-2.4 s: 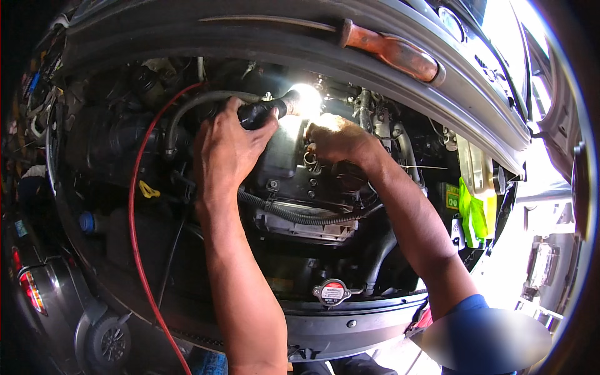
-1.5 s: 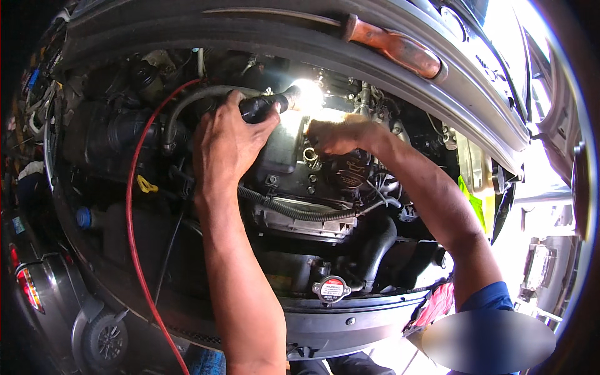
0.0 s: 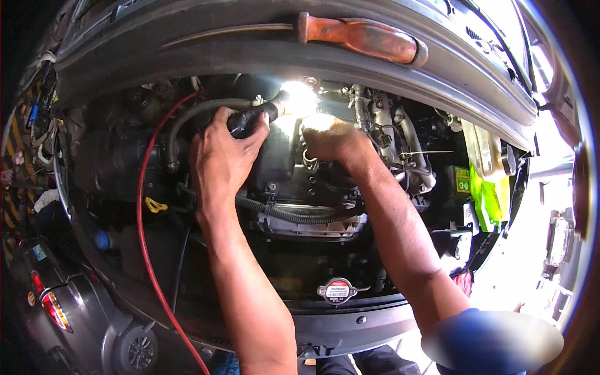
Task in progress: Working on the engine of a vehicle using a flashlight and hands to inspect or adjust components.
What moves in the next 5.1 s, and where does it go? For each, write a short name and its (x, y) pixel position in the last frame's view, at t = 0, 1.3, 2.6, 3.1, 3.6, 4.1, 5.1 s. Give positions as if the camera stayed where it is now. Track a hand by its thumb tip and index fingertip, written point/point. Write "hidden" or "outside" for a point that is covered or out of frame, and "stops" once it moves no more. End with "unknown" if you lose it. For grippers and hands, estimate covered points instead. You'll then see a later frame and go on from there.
left hand: (266, 117)/(235, 122) (266, 117)/(237, 119) (265, 117)/(236, 120) (266, 117)/(235, 120) (265, 117)/(238, 119) (265, 118)/(239, 118) (267, 113)/(236, 109)
right hand: (300, 131)/(295, 121) (318, 148)/(316, 148) (311, 142)/(308, 139) (308, 138)/(311, 138) (319, 137)/(320, 133) (302, 132)/(305, 124) (306, 138)/(307, 137)

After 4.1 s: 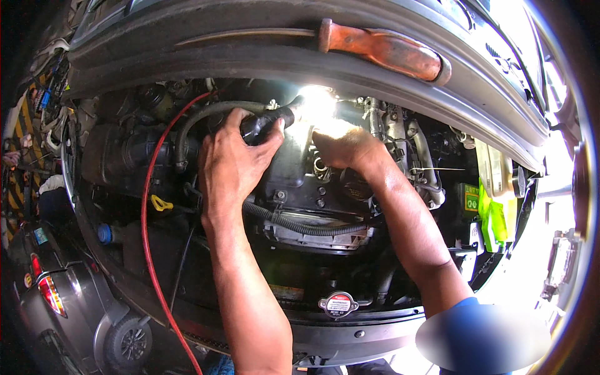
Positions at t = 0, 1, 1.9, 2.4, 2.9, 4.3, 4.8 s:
left hand: (279, 125)/(252, 122) (281, 119)/(249, 113) (282, 118)/(243, 103) (281, 116)/(239, 101) (280, 117)/(240, 103) (280, 117)/(248, 107) (288, 117)/(245, 98)
right hand: (314, 140)/(318, 132) (318, 147)/(319, 145) (320, 153)/(325, 142) (329, 153)/(325, 148) (328, 152)/(324, 147) (324, 153)/(324, 145) (329, 151)/(329, 143)

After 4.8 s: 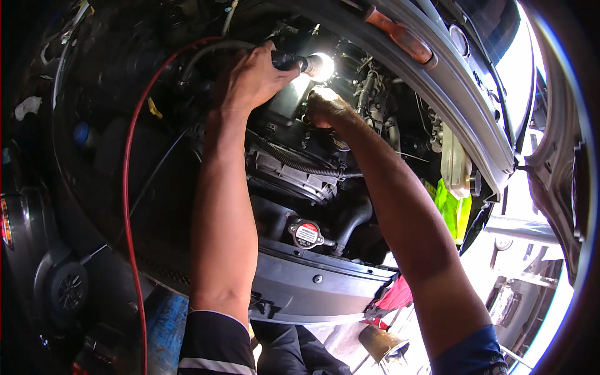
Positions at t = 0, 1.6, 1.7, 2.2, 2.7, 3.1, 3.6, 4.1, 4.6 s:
black flashlight: (298, 64) (299, 63) (298, 64) (299, 63) (300, 64) (302, 79) (304, 79) (300, 71) (299, 71)
left hand: (300, 68)/(267, 44) (303, 67)/(272, 47) (303, 67)/(272, 46) (302, 70)/(268, 44) (302, 72)/(267, 46) (298, 86)/(265, 68) (296, 85)/(269, 73) (293, 80)/(262, 63) (296, 79)/(264, 63)
right hand: (315, 116)/(316, 111) (314, 110)/(313, 106) (316, 112)/(313, 106) (312, 108)/(316, 105) (312, 105)/(312, 105) (310, 103)/(308, 101) (294, 105)/(285, 100) (313, 112)/(315, 113) (309, 109)/(309, 105)

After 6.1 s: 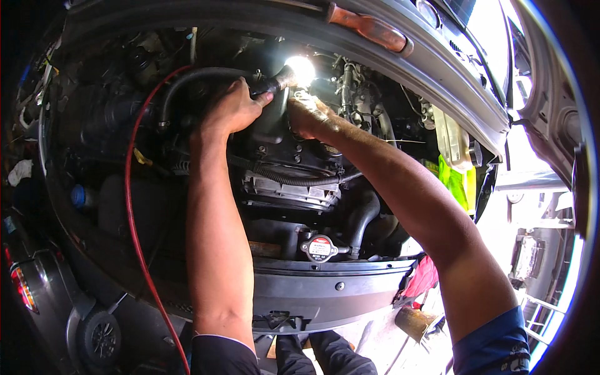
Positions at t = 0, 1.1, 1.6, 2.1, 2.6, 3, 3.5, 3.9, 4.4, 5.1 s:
left hand: (271, 97)/(236, 80) (271, 96)/(236, 81) (274, 95)/(239, 80) (271, 95)/(243, 112) (274, 98)/(241, 78) (274, 98)/(246, 94) (273, 104)/(259, 91) (275, 100)/(254, 91) (272, 104)/(260, 92) (279, 99)/(260, 92)
right hand: (294, 117)/(297, 118) (300, 122)/(295, 117) (300, 120)/(294, 116) (293, 108)/(288, 105) (285, 106)/(280, 103) (284, 106)/(282, 99) (301, 110)/(300, 101) (306, 112)/(299, 103) (296, 109)/(294, 103) (309, 106)/(311, 106)

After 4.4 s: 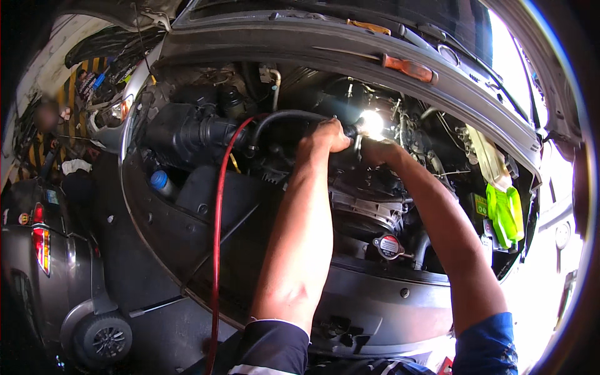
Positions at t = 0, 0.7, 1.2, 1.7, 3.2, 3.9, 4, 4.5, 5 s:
right hand: (362, 158)/(361, 153) (373, 158)/(374, 158) (372, 162)/(375, 159) (358, 158)/(359, 158) (363, 164)/(363, 161) (361, 158)/(360, 157) (362, 158)/(361, 158) (362, 156)/(365, 155) (368, 159)/(371, 154)

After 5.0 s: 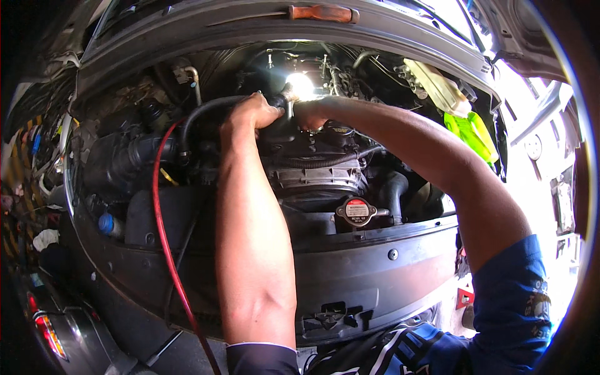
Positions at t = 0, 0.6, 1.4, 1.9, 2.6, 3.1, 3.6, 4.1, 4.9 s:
black flashlight: (282, 98) (282, 98) (280, 99) (281, 99) (283, 99) (277, 90) (256, 90) (258, 93) (282, 70)
left hand: (283, 111)/(261, 108) (284, 111)/(262, 107) (288, 110)/(265, 107) (282, 110)/(264, 110) (283, 112)/(261, 107) (279, 103)/(257, 110) (259, 96)/(242, 114) (258, 103)/(234, 113) (302, 79)/(294, 95)
right hand: (310, 125)/(311, 120) (314, 116)/(312, 109) (326, 117)/(324, 109) (327, 119)/(328, 110) (313, 124)/(315, 115) (297, 118)/(300, 114) (308, 120)/(310, 116) (307, 124)/(310, 121) (348, 87)/(349, 83)

